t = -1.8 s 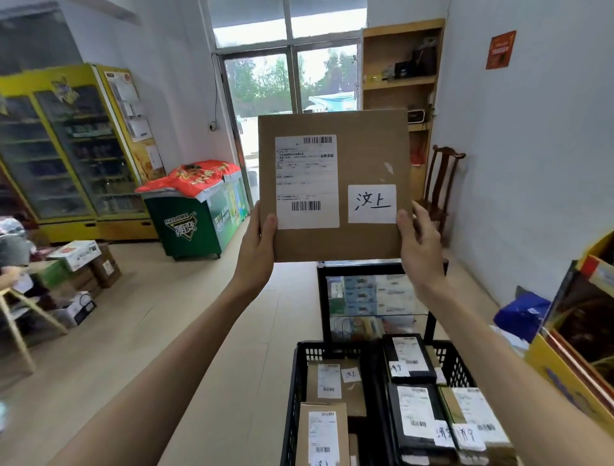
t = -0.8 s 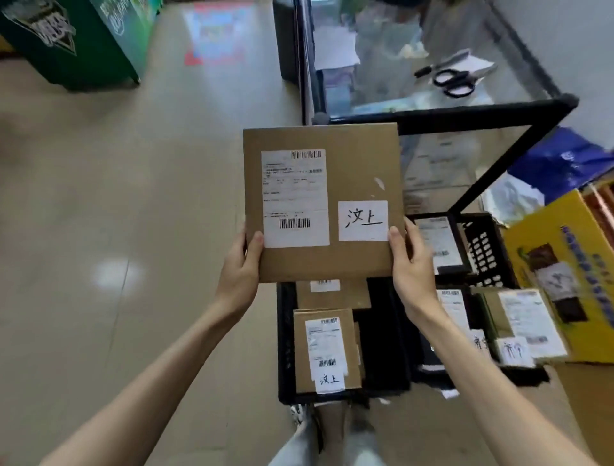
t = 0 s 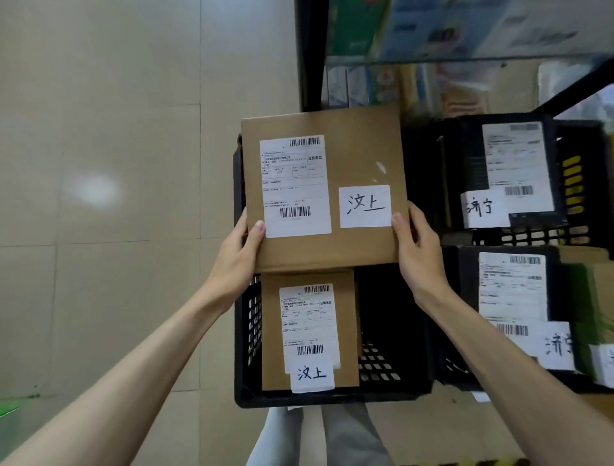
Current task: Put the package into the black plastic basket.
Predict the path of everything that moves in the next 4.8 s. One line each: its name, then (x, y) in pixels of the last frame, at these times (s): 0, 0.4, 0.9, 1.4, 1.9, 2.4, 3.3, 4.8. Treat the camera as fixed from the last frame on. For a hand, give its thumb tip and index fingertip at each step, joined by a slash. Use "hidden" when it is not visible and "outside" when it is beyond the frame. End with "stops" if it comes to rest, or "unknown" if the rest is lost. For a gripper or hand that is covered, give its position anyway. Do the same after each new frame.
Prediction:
flat cardboard box with white labels and small scuff: (324, 188) (323, 201) (326, 202) (328, 190) (394, 240) (394, 240) hidden hidden
left hand: (260, 220)/(259, 202) (268, 225)/(266, 207) (273, 227)/(257, 208) (294, 240)/(289, 216) (313, 195)/(303, 178) unknown
right hand: (398, 214)/(397, 196) (388, 222)/(387, 209) (382, 225)/(386, 213) (361, 232)/(361, 212) (374, 177)/(375, 173) unknown

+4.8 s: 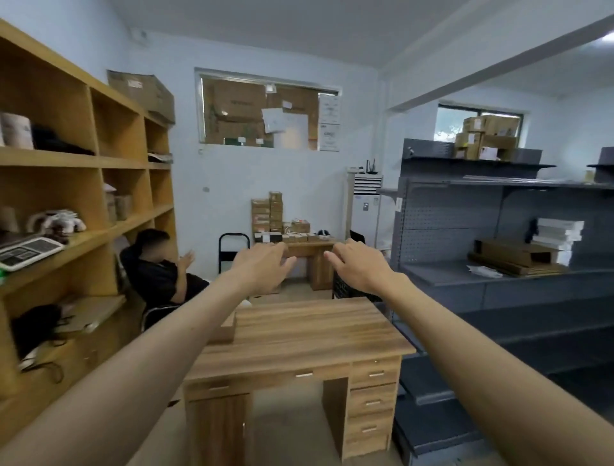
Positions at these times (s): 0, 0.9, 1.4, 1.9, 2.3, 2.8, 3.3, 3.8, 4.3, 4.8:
flat cardboard box with white labels and long tear mark: (224, 329) (224, 329) (224, 329) (224, 329) (224, 329) (224, 329) (212, 326) (247, 325) (254, 313) (238, 299)
left hand: (295, 255)/(286, 250) (237, 232)/(229, 234) (213, 224)/(208, 225) (212, 229)/(208, 230) (219, 228)/(215, 229) (208, 266)/(204, 266) (197, 317)/(191, 314) (232, 315)/(226, 311) (237, 311)/(235, 309) (237, 291)/(231, 292)
right hand: (327, 250)/(339, 262) (261, 228)/(266, 234) (232, 224)/(239, 229) (227, 230)/(234, 235) (233, 228)/(238, 233) (228, 269)/(232, 272) (225, 318)/(232, 325) (260, 316)/(259, 319) (267, 295)/(267, 297) (242, 292)/(246, 290)

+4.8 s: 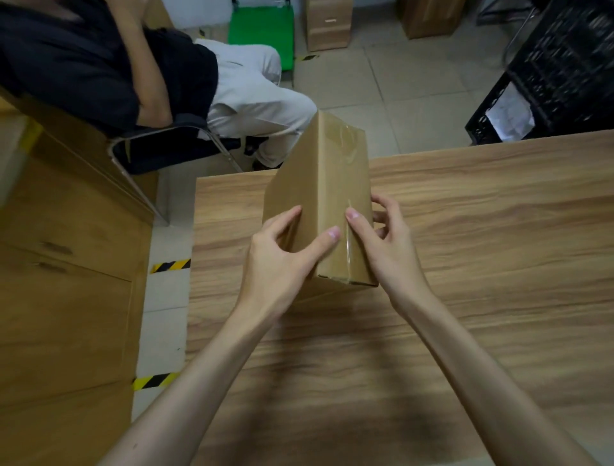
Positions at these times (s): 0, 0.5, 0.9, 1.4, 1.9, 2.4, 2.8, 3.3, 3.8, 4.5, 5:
flat cardboard box with white labels and long tear mark: (321, 202) (304, 206) (294, 219) (301, 245) (290, 178) hidden hidden hidden hidden hidden hidden
left hand: (338, 231)/(302, 201) (278, 240)/(278, 218) (219, 256)/(222, 226) (259, 276)/(257, 272) (217, 230)/(210, 208) unknown
right hand: (350, 212)/(362, 192) (344, 208)/(335, 193) (354, 258)/(351, 255) (355, 271)/(354, 259) (369, 225)/(363, 207) unknown

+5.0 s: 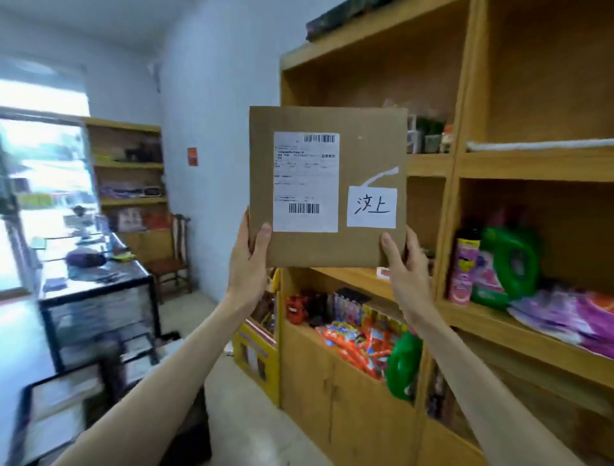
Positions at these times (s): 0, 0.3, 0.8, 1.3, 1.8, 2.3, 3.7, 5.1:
flat cardboard box with white labels and long tear mark: (328, 186) (165, 192) (16, 198) (39, 191) (11, 202) outside (45, 285) (60, 376)
left hand: (264, 225)/(256, 207) (92, 233)/(82, 214) outside outside outside outside (12, 299)/(8, 298) (31, 390)/(17, 400)
right hand: (385, 237)/(390, 220) (228, 234)/(231, 218) (100, 236)/(103, 222) (102, 221)/(105, 210) (70, 227)/(70, 218) (33, 225)/(38, 217) (74, 290)/(80, 289) (83, 374)/(93, 372)

